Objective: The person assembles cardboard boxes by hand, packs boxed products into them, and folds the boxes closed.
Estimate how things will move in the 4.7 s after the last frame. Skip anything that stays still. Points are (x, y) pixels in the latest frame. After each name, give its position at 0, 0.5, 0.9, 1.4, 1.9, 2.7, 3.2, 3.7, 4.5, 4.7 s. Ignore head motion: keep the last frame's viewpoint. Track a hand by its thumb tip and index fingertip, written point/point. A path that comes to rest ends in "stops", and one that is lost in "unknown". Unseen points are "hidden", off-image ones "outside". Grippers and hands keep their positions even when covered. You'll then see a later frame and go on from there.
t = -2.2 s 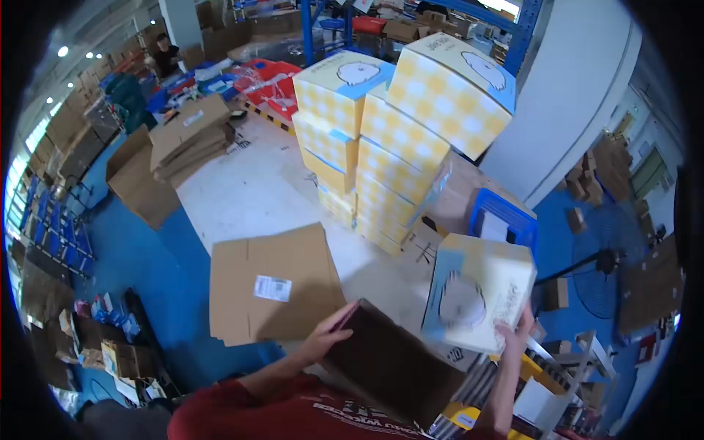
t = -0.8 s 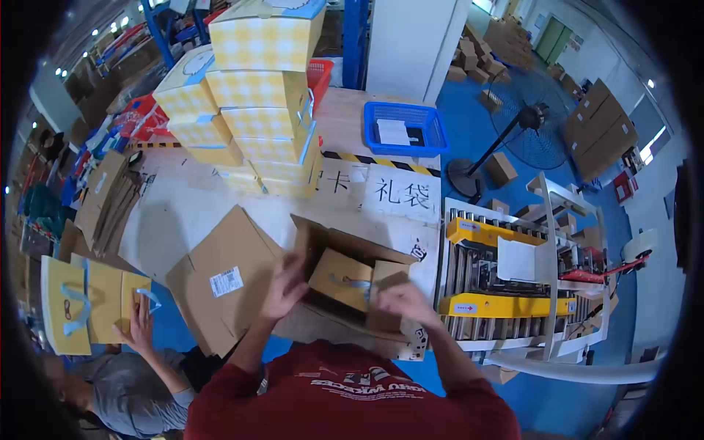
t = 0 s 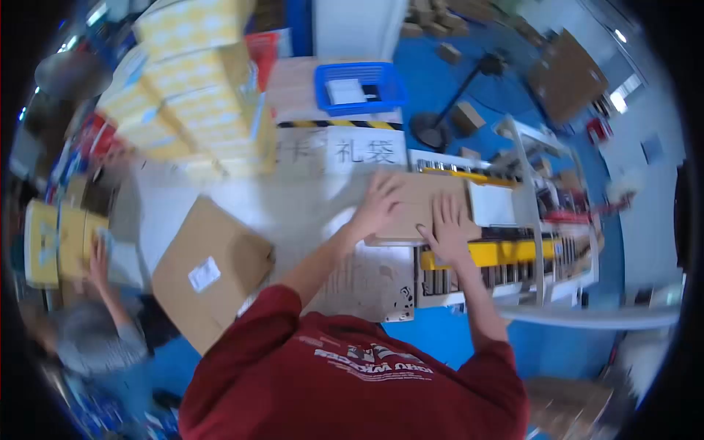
brown cardboard carton: (424, 209) (356, 286) (356, 286) hidden hidden hidden hidden hidden hidden hidden
brown cardboard carton: (207, 273) (202, 274) (185, 281) (264, 303) (306, 298) (295, 248) (257, 258) (291, 278) (342, 266) (346, 273)
yellow checkered gift box: (192, 24) (192, 24) (192, 24) (192, 24) (192, 24) (192, 24) (279, 203) (327, 249) stops
left hand: (399, 206)/(402, 193) (192, 333)/(186, 344) (178, 347)/(161, 337) (205, 286)/(201, 283) (277, 290)/(240, 252) (254, 275)/(235, 241) (252, 254)/(240, 218) (295, 290)/(291, 279) (299, 256)/(291, 233) (291, 273)/(294, 258)
right hand: (420, 224)/(432, 195) (251, 272)/(256, 253) (245, 241)/(252, 226) (345, 239)/(365, 203) (396, 241)/(381, 229) (346, 17)/(344, 30) (292, 284)/(251, 163) (362, 266)/(349, 252) (437, 210)/(440, 202) (378, 249)/(372, 235)

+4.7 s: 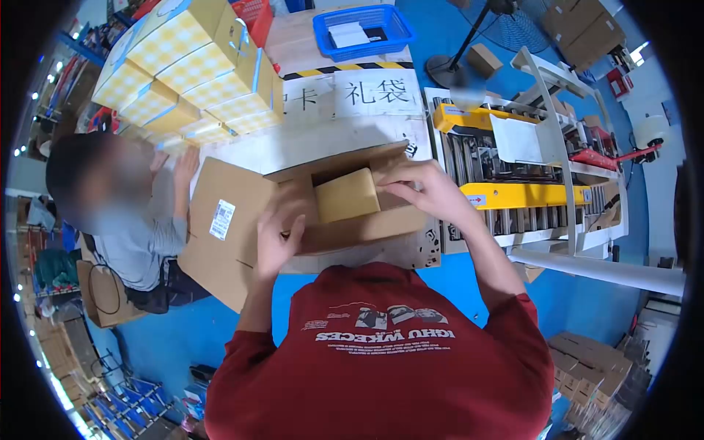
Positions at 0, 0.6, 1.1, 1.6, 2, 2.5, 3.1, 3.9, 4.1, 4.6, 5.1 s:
brown cardboard carton: (343, 203) (291, 245) (249, 240) (412, 153) (302, 202) (302, 202) hidden hidden hidden hidden hidden
yellow checkered gift box: (347, 196) (338, 215) (345, 207) hidden hidden hidden hidden hidden hidden hidden hidden
brown cardboard carton: (223, 228) (223, 228) (223, 228) (223, 228) (223, 228) (219, 231) (261, 246) (328, 263) (345, 215) (349, 222) (340, 212)
yellow checkered gift box: (185, 38) (185, 38) (185, 38) (185, 38) (185, 38) (185, 38) (185, 38) (185, 38) (185, 38) (185, 38) outside
left hand: (301, 219)/(303, 203) (301, 242)/(309, 235) (311, 233)/(304, 213) (347, 177)/(350, 158) (307, 211)/(296, 197) (226, 300)/(213, 307) (190, 274)/(197, 270) (250, 241)/(252, 223) (268, 236)/(281, 222) (280, 215)/(266, 188) (274, 203)/(265, 180)
right hand: (392, 184)/(384, 169) (354, 220)/(324, 206) (382, 217)/(359, 190) (399, 191)/(401, 147) (343, 188)/(345, 162) (257, 206)/(265, 197) (293, 212)/(288, 144) (397, 314)/(372, 304) (425, 179)/(410, 168) outside outside

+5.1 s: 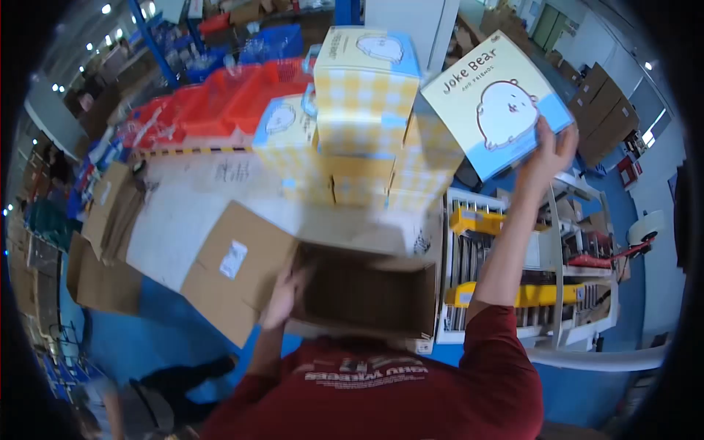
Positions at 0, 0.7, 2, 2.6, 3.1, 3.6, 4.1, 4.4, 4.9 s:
brown cardboard carton: (361, 295) (355, 311) (416, 285) (416, 285) hidden hidden hidden hidden hidden
yellow checkered gift box: (497, 106) (362, 317) hidden hidden hidden hidden hidden hidden hidden
brown cardboard carton: (235, 269) (235, 269) (235, 269) (256, 287) (307, 298) (291, 283) (250, 251) (268, 251) (319, 236)
left hand: (303, 272)/(298, 249) (328, 328)/(325, 288) (318, 283)/(316, 273) (224, 357)/(223, 354) (229, 306)/(226, 297) (280, 301)/(273, 294) (269, 330)/(260, 322) (251, 333)/(249, 323) (267, 262)/(255, 244)
right hand: (546, 121)/(555, 110) (426, 269)/(426, 276) (389, 268)/(394, 252) (290, 254)/(292, 224) (342, 254)/(362, 214) (335, 298)/(332, 287) (334, 278)/(331, 271) (392, 216)/(387, 217) (353, 198)/(356, 168)

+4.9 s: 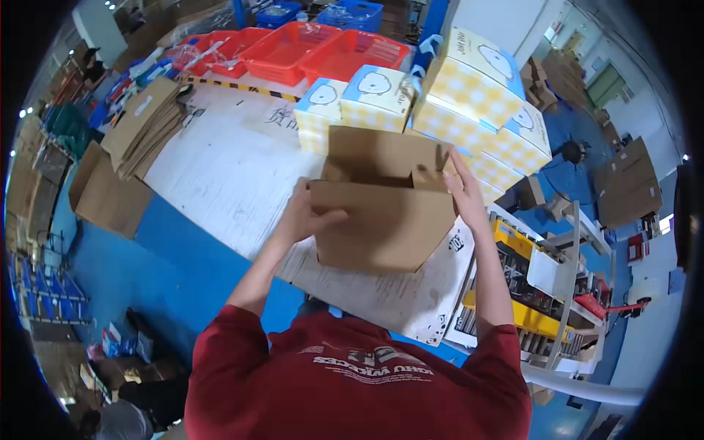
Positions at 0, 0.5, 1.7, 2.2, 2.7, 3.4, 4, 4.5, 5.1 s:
brown cardboard carton: (385, 203) (389, 219) (415, 255) (394, 234) (438, 256) (501, 260) (513, 287) hidden hidden
yellow checkered gift box: (521, 140) (521, 140) (517, 139) (482, 254) (428, 265) hidden hidden hidden hidden
left hand: (339, 212)/(331, 191) (328, 212)/(310, 186) (359, 243)/(354, 207) (373, 237)/(374, 200) (406, 281)/(404, 246) (490, 252)/(498, 242) (301, 308)/(300, 303) (250, 407)/(253, 409) (176, 350)/(181, 349)
right hand: (443, 176)/(451, 151) (453, 223)/(461, 205) (538, 126)/(523, 127) (470, 292)/(482, 237) (452, 283)/(444, 264) (493, 278)/(509, 259) (375, 312)/(371, 302) (230, 337)/(228, 327) (142, 288)/(142, 280)

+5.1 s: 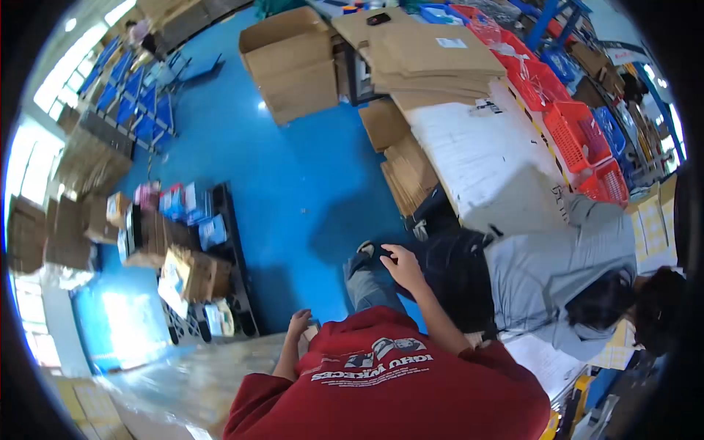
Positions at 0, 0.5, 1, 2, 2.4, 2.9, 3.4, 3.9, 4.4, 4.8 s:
stack of flat cardboard cartons: (435, 60) (435, 60) (435, 52) (443, 79) (461, 114) (500, 190) (531, 228) (548, 233) (534, 241) (509, 245)
left hand: (307, 311)/(310, 310) (337, 84)/(338, 85) (420, 13)/(420, 22) (417, 44)/(419, 55) (436, 67)/(439, 81) (483, 130)/(484, 148) (501, 164)/(503, 176) (422, 181)/(411, 177) (474, 293)/(476, 283) (443, 298)/(440, 294)
right hand: (381, 260)/(383, 248) (413, 220)/(413, 221) (437, 138)/(425, 151) (446, 94)/(447, 98) (456, 171)/(448, 170) (328, 298)/(331, 289) (454, 394)/(454, 384) (606, 267)/(603, 265) (563, 345)/(557, 341) (574, 332)/(570, 326)

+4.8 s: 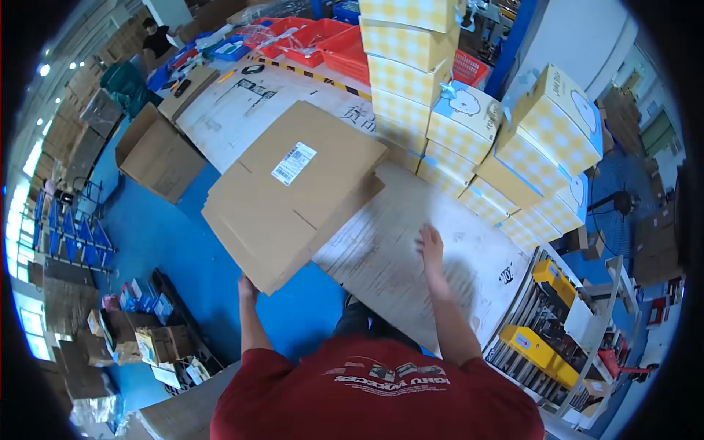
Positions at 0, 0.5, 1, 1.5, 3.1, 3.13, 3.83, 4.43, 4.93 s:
brown cardboard carton: hidden (292, 183) (506, 290) (494, 319) (470, 296) (471, 296) (476, 274) (502, 277) (478, 297)
yellow checkered gift box: (567, 203) (567, 203) (567, 203) (567, 203) (567, 203) (567, 203) (572, 306) (496, 280) (496, 280)
left hand: (244, 267)/(252, 266) (259, 260)/(240, 253) (355, 312)/(365, 277) (463, 317)/(461, 282) (435, 260)/(435, 228) (436, 261)/(435, 229) (467, 239)/(467, 225) (485, 271)/(489, 255) (457, 298)/(465, 272)
right hand: (425, 229)/(422, 226) (376, 177)/(388, 161) (577, 353)/(596, 317) (493, 351)/(489, 338) (579, 235)/(568, 238) (588, 225)/(577, 226) (553, 337)/(580, 293) (524, 258)/(545, 230) (502, 301)/(499, 297)

